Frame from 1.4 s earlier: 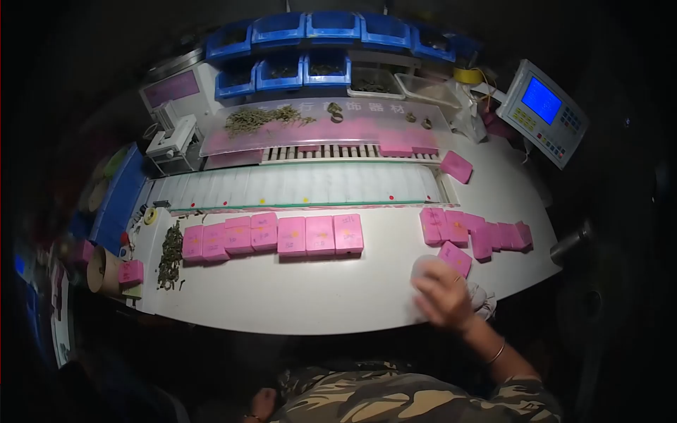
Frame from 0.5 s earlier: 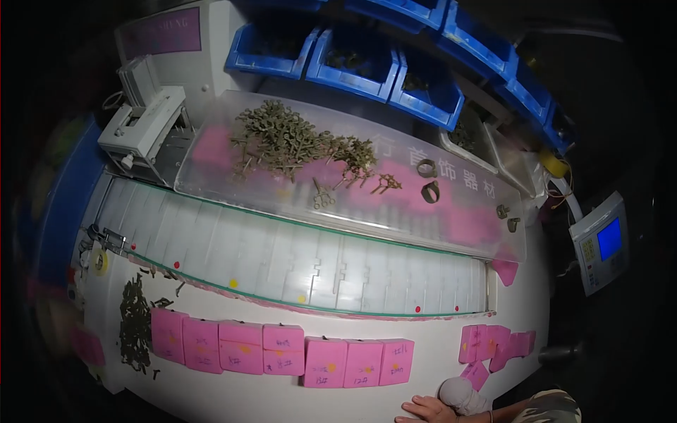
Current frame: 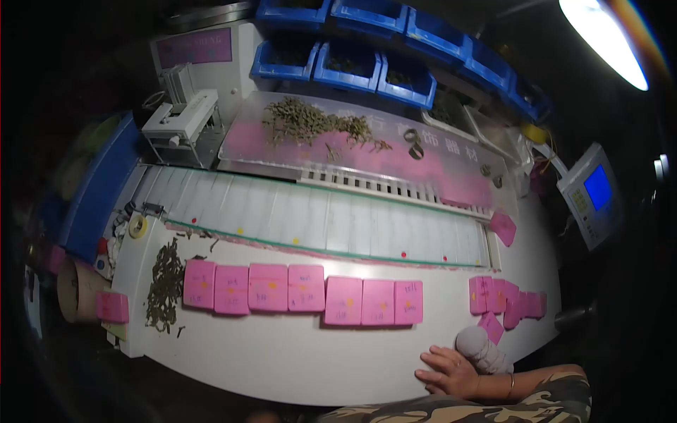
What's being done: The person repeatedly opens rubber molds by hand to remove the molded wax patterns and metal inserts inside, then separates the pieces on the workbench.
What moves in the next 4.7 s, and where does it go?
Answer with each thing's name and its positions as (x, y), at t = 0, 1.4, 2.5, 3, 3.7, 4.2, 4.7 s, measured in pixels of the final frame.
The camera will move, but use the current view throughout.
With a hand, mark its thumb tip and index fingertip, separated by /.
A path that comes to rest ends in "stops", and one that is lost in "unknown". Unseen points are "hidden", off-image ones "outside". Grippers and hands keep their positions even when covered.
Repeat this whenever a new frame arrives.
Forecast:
pink rubber mold: (408, 302) (431, 341) (412, 350) (413, 360) (413, 350) (415, 357) (416, 358)
dark green wax ring: hidden hidden (418, 357) (417, 360) (429, 358) (424, 323) (424, 324)
pink and yellow mold insert half: hidden hidden hidden (408, 362) (421, 361) (425, 349) (429, 337)
pink and yellow mold insert half: hidden hidden hidden (425, 359) (434, 353) (430, 316) (428, 316)
left hand: (284, 364)/(281, 361) (418, 378)/(434, 340) (391, 348)/(398, 334) (412, 380)/(424, 342) (413, 385)/(424, 334) (409, 386)/(422, 333) (414, 390)/(421, 323)
right hand: (425, 387)/(416, 374) (436, 351)/(424, 319) (421, 370)/(424, 362) (417, 397)/(416, 393) (413, 361)/(431, 322) (429, 339)/(440, 311) (483, 354)/(478, 332)

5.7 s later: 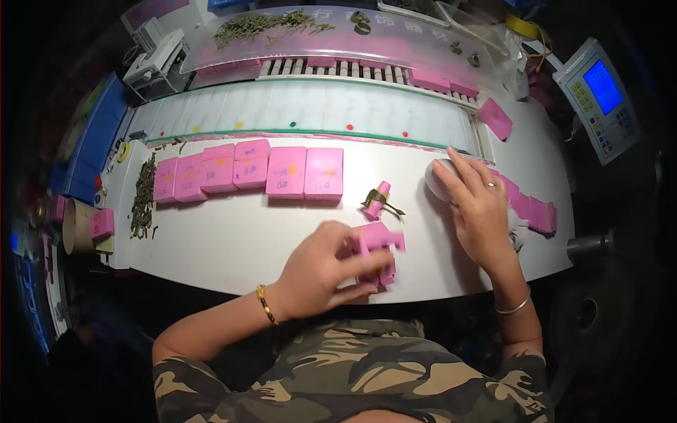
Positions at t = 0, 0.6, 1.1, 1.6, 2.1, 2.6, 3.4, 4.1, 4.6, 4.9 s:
dark green wax ring: (377, 199) (377, 188) (376, 202) (366, 203) (382, 236) (435, 176) (413, 163) (378, 150) hidden hidden
pink and yellow mold insert half: (372, 210) (364, 187) (359, 205) (348, 203) (363, 242) (346, 149) (366, 199) (343, 162) (339, 154) (337, 148)
pink and yellow mold insert half: (383, 188) (390, 189) (392, 202) (421, 203) (399, 236) (415, 209) (436, 170) (425, 166) (418, 163) (413, 169)
left hand: (370, 290)/(383, 257) (369, 220)/(362, 179) (360, 222)/(361, 196) (358, 228)/(355, 195) (363, 252)/(363, 231) (335, 143)/(346, 141) (405, 205)/(404, 197) (382, 163)/(377, 137) (129, 72)/(133, 78) (116, 64)/(122, 70)
right hand: (458, 201)/(439, 165) (402, 200)/(397, 182) (386, 219)/(387, 191) (417, 220)/(418, 195) (374, 247)/(373, 227) (452, 167)/(427, 159) (416, 156)/(410, 141) (423, 170)/(420, 140) (424, 157)/(411, 143) (422, 156)/(400, 155)

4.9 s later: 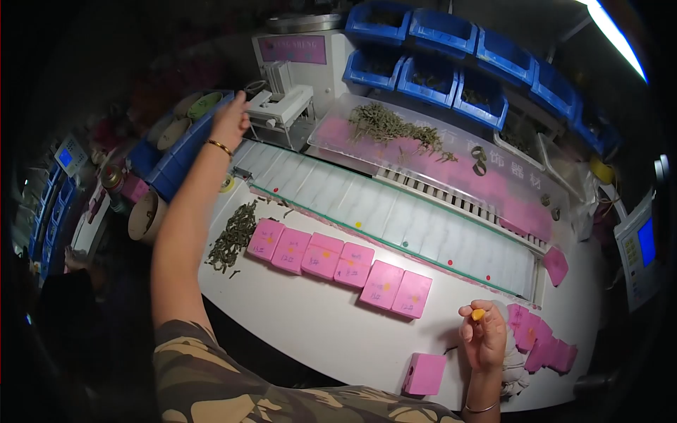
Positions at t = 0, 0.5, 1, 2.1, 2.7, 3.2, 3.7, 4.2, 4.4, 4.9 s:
pink rubber mold: (424, 374) (424, 374) (424, 374) (424, 374) (424, 374) (424, 374) (430, 373) (431, 347) (430, 339) (432, 348)
pink and yellow mold insert half: (435, 296) (437, 291) (467, 322) (460, 341) (488, 316) (508, 327) (500, 332) (436, 367) (434, 375) (450, 364)
pink and yellow mold insert half: (478, 314) (477, 318) (484, 329) (475, 336) (501, 305) (516, 319) (511, 322) (448, 351) (447, 360) (459, 350)
left hand: (242, 91)/(245, 100) (438, 291)/(440, 276) (461, 333)/(470, 311) (449, 348)/(468, 332) (456, 333)/(474, 316) (439, 348)/(453, 335) (406, 391)/(428, 376) (424, 366)/(427, 348) (422, 355)/(429, 348) (429, 378)/(433, 351)
right hand: (490, 310)/(474, 302) (489, 311)/(471, 305) (480, 338)/(490, 321) (465, 349)/(478, 326) (480, 324)/(494, 297) (501, 334)/(518, 316) (499, 337)/(516, 321) (426, 375)/(454, 352) (424, 383)/(450, 361) (443, 372)/(465, 356)

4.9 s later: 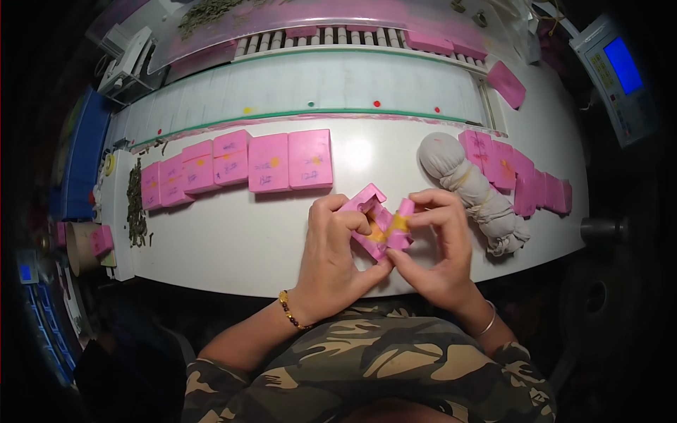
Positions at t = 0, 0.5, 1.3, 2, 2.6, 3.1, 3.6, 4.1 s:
pink rubber mold: (367, 219) (379, 226) (370, 216) (290, 141) (218, 76) (163, 89) stops
pink rubber mold: (310, 159) (310, 159) (310, 159) (323, 164) (335, 168) (376, 216) (368, 200) (371, 218)
pink and yellow mold insert half: (398, 235) (393, 251) hidden hidden hidden hidden hidden hidden
pink and yellow mold insert half: (404, 211) (392, 232) hidden hidden hidden hidden hidden hidden
left hand: (386, 260)/(366, 224) (392, 262)/(383, 235) (366, 245)/(360, 212) (324, 170)/(299, 127) (259, 77)/(228, 51) (353, 240)/(364, 196) (336, 199)/(341, 178) (365, 267)/(381, 194)
right hand: (397, 249)/(415, 218) (377, 257)/(398, 217) (374, 268)/(385, 187) (344, 162)/(356, 131) (343, 198)/(340, 146) (391, 230)/(381, 216) (384, 234)/(374, 220) (387, 280)/(380, 272)

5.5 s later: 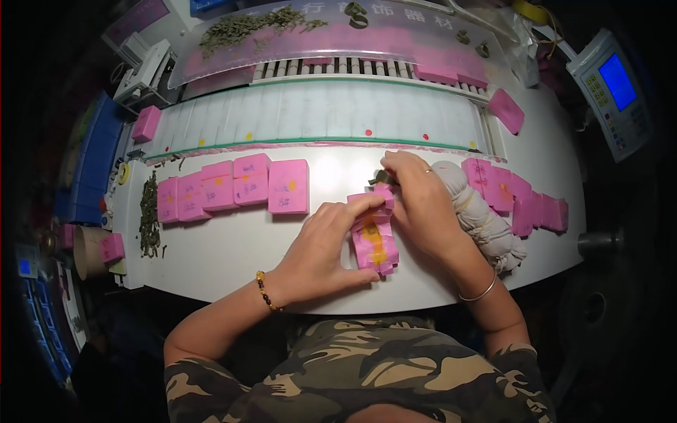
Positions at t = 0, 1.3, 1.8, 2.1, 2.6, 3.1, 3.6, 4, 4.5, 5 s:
gray cloth powder pouch: (479, 216) (456, 229) (447, 211) stops
pink rubber mold: (373, 233) (375, 231) (384, 257) stops
dark green wax ring: (381, 179) (384, 184) (385, 185) (389, 209) (375, 212) (388, 236) (411, 323) (414, 301) (393, 208) (387, 199)
pink and yellow mold insert half: (381, 188) (383, 193) (385, 198) (373, 214) (357, 213) (372, 244) (392, 331) (385, 308) (333, 245) hidden
pink and yellow mold insert half: hidden (388, 172) (397, 191) (403, 204) (407, 222) (408, 233) (428, 321) (430, 303) (409, 229) hidden
left hand: (373, 275)/(379, 200) (370, 273)/(374, 203) (381, 274)/(386, 244) (386, 226)/(382, 194) (363, 219)/(369, 204) (379, 262)/(380, 231) (379, 342)/(387, 324) (374, 327)/(378, 307) (362, 240)/(363, 223) (366, 222)/(370, 209)
right hand: (385, 196)/(386, 161) (449, 241)/(421, 218) (400, 189)/(383, 172) (403, 219)/(394, 193) (401, 230)/(395, 203) (389, 248)/(387, 235) (398, 344)/(390, 319) (398, 322)/(398, 289) (401, 206)/(380, 192) (392, 208)/(376, 178)

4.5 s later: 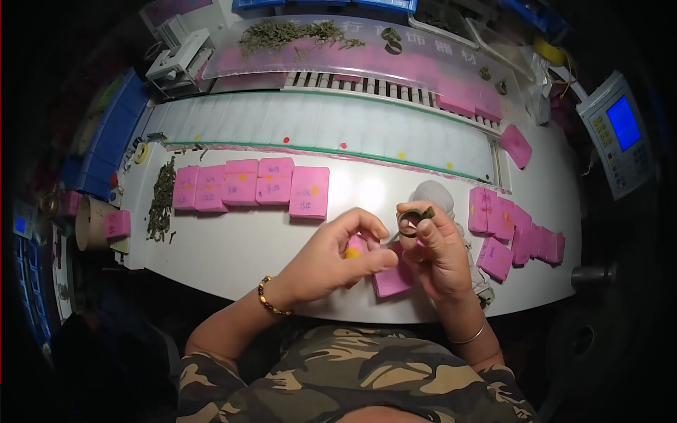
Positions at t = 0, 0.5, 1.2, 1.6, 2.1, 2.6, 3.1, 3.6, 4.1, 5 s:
dark green wax ring: (413, 222) (406, 214) (275, 150) hidden hidden hidden hidden hidden hidden hidden
pink and yellow mold insert half: (354, 250) hidden hidden hidden (285, 134) (382, 225) (396, 236) (393, 230) (426, 203) (438, 209)
pink and yellow mold insert half: (422, 243) hidden hidden (391, 226) (404, 200) (407, 229) (415, 238) (406, 219) (436, 184) (447, 193)
left hand: (381, 248)/(381, 234) (385, 233)/(388, 222) (270, 159)/(278, 167) (98, 69)/(101, 73) (289, 140)/(295, 115) (377, 243)/(382, 211) (391, 251)/(397, 221) (389, 237)/(403, 219) (378, 239)/(394, 212) (372, 284)/(378, 258)
right hand: (418, 221)/(400, 207) (408, 223)/(397, 194) (383, 214)/(381, 174) (390, 224)/(392, 194) (405, 213)/(404, 190) (413, 245)/(416, 222) (420, 241)/(420, 229) (410, 233)/(409, 206) (414, 214)/(421, 175) (432, 221)/(445, 196)

